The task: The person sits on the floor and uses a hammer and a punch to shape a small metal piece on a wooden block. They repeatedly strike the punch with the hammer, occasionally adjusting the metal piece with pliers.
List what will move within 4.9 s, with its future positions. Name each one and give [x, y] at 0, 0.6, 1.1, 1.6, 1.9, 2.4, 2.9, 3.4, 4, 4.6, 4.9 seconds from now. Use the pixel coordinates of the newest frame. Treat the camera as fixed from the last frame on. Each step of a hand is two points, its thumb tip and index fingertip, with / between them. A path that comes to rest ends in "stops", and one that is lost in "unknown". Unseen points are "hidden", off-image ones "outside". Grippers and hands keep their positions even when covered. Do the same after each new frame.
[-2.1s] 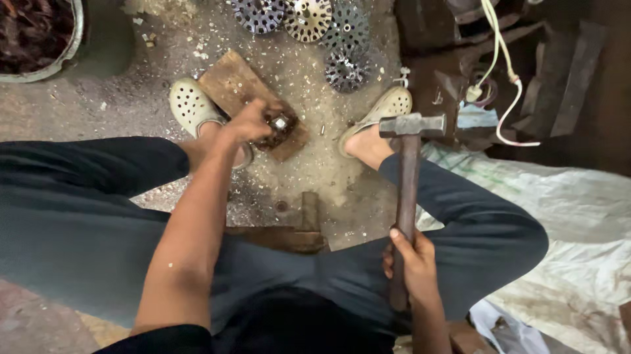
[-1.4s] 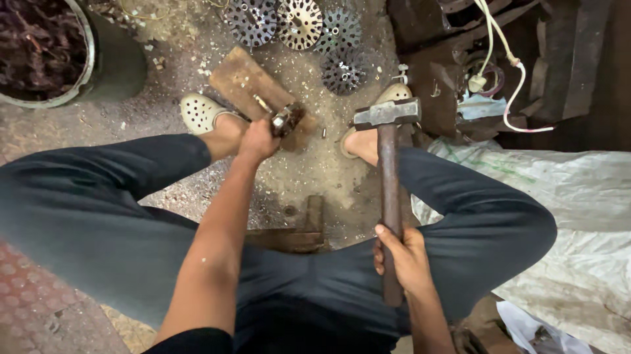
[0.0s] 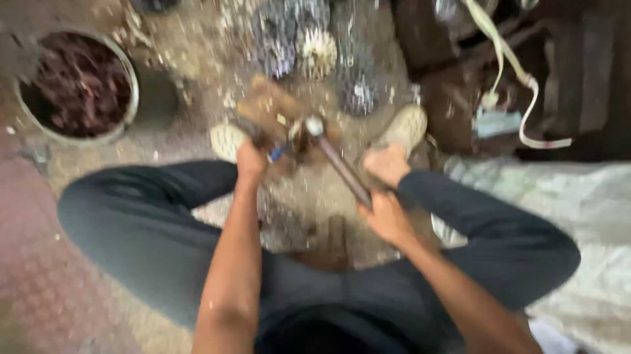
wooden-handled sledge hammer: [342, 169] [378, 167] [365, 164] [376, 173] [372, 167] [367, 171] [368, 170] [361, 171] [361, 166] stops
blue-handled chisel punch: [276, 153] hidden hidden [283, 124] [286, 126] [295, 110] [288, 115] [288, 118] [291, 116] [294, 113] hidden
left hand: [263, 146]/[261, 140] [290, 147]/[287, 151] [277, 120]/[275, 112] [295, 146]/[279, 132] [299, 144]/[283, 130] [306, 135]/[290, 118] [286, 124]/[281, 117] [280, 127]/[282, 128] [290, 127]/[294, 113] [294, 121]/[290, 111] [294, 123]/[295, 110]
right hand: [358, 206]/[366, 198] [376, 198]/[383, 203] [366, 190]/[372, 199] [372, 189]/[376, 198] [369, 186]/[376, 197] [365, 189]/[373, 200] stops

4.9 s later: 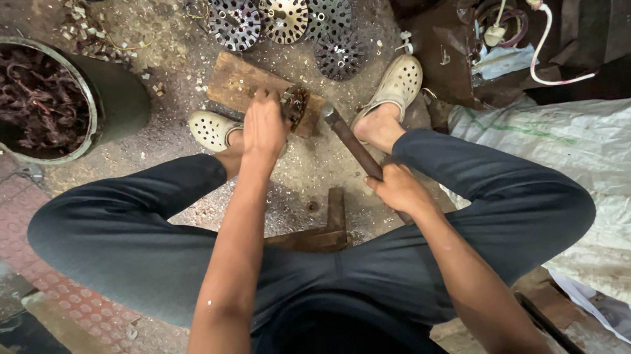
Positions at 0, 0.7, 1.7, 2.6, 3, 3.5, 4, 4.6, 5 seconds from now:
wooden-handled sledge hammer: [359, 152] [363, 154] [363, 160] [366, 161] [367, 161] [361, 163] [363, 172] [359, 153] [358, 135]
blue-handled chisel punch: hidden hidden [260, 85] [272, 95] [264, 95] [236, 111] [247, 133] [241, 120] [250, 122]
left hand: [278, 120]/[276, 104] [286, 100]/[287, 94] [254, 85]/[256, 79] [255, 77]/[249, 74] [251, 79]/[240, 72] [236, 113]/[234, 103] [245, 136]/[248, 124] [241, 123]/[243, 112] [255, 124]/[245, 106]
right hand: [367, 180]/[380, 189] [372, 183]/[388, 187] [368, 187]/[383, 188] [371, 188]/[385, 188] [372, 189]/[385, 192] [369, 188]/[382, 187] [370, 191]/[383, 191] [381, 165]/[372, 153] [370, 145]/[374, 117]

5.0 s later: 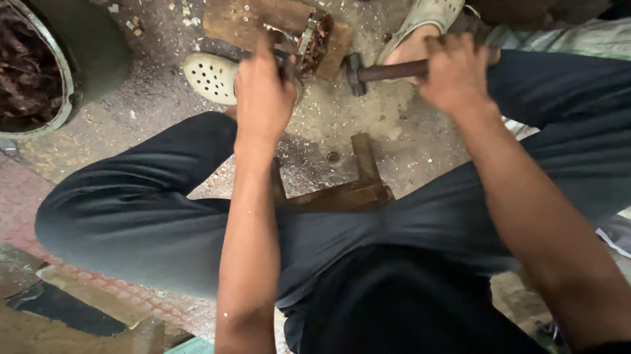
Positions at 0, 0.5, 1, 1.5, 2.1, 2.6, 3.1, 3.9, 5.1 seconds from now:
blue-handled chisel punch: [284, 57] [395, 79] [345, 52] [337, 48] [325, 45] [345, 35] [330, 48] [351, 10] [341, 42]
left hand: [291, 59]/[278, 34] [304, 73]/[298, 55] [310, 57]/[302, 57] [312, 60]/[301, 63] [313, 59]/[304, 59] [315, 57]/[299, 68] [318, 58]/[307, 60] [292, 66]/[285, 54] [265, 54]/[264, 37]
right hand: [419, 82]/[425, 44] [382, 86]/[382, 70] [361, 65]/[344, 47] [354, 57]/[333, 43] [341, 49]/[331, 39] [333, 44]/[344, 28] [346, 59]/[337, 50] [350, 14]/[356, 17] [342, 49]/[342, 31]

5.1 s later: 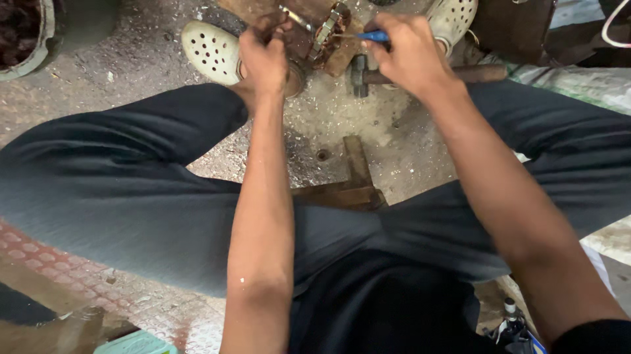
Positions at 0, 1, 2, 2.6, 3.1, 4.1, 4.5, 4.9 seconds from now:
wooden-handled sledge hammer: [417, 76] [417, 76] [405, 85] [419, 72] [406, 95] [404, 88] [397, 97] [407, 102]
blue-handled chisel punch: [367, 36] [338, 29] [336, 39] [339, 38] [339, 42] [325, 33] [332, 40] [340, 46]
left hand: [277, 33]/[281, 14] [353, 59]/[331, 17] [351, 32]/[340, 25] [350, 29]/[348, 19] [357, 36]/[343, 36] [340, 30]/[337, 19] [354, 33]/[345, 24] [370, 44]/[357, 30]
right hand: [367, 44]/[369, 26] [346, 37]/[343, 2] [412, 95]/[417, 90] [421, 145]/[430, 138] [423, 159]/[437, 145] [424, 159]/[436, 151] [417, 159]/[429, 153] [422, 166]/[432, 162]

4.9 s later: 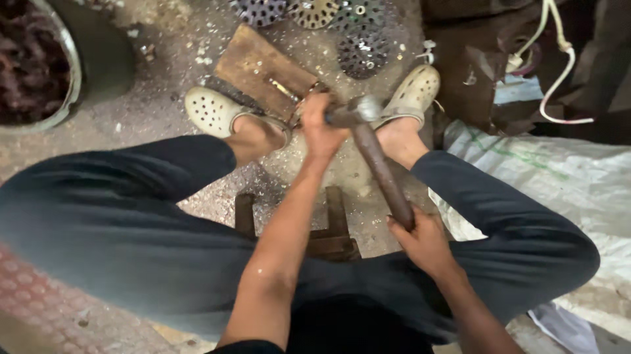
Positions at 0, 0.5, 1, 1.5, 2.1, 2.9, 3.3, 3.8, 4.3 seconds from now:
wooden-handled sledge hammer: [378, 165] [395, 151] [386, 156] [382, 158] [379, 155] [387, 157] [390, 138] [395, 141] [420, 124]
blue-handled chisel punch: [324, 116] [340, 114] [329, 110] [321, 108] [321, 108] [321, 111] [319, 115] [317, 101] [323, 94]
left hand: [349, 117]/[338, 105] [361, 113]/[356, 105] [355, 113]/[349, 96] [345, 97]/[336, 104] [341, 98]/[336, 95] [335, 99]/[328, 96] [333, 98]/[327, 102] [330, 100]/[326, 98] [333, 99]/[330, 93]
right hand: [390, 220]/[400, 217] [395, 208]/[400, 212] [391, 212]/[397, 211] [389, 212]/[399, 213] [397, 208]/[408, 200] [409, 210]/[421, 188] [417, 204]/[424, 190] [410, 204]/[422, 188] [416, 195]/[425, 181]

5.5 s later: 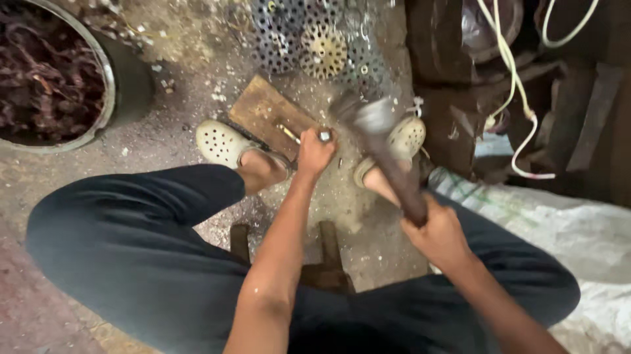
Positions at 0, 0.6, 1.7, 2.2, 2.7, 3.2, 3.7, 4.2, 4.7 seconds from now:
wooden-handled sledge hammer: [389, 162] [378, 155] [370, 120] [345, 153] stops
copper-wound motor stator with shaft: [311, 146] [311, 146] [318, 146] [309, 151] [305, 141] [308, 133] [312, 123] [309, 126] [295, 125]
blue-handled chisel punch: [322, 138] [315, 138] [337, 129] [330, 136] [336, 133] [336, 123] [340, 144] [344, 145] [333, 147]
left hand: [331, 139]/[324, 134] [328, 137]/[320, 138] [326, 147]/[325, 133] [301, 134]/[296, 137] [299, 132]/[295, 137] [302, 134]/[295, 138] [295, 138]/[295, 148] [296, 151]/[292, 150] [297, 148]/[296, 149]
right hand: [403, 217]/[412, 200] [408, 215]/[412, 197] [379, 168]/[389, 156] [336, 142]/[343, 112] [336, 136]/[336, 122] [337, 129]/[337, 116] [345, 150]/[349, 142] [352, 153]/[351, 143] [338, 156]/[334, 146]

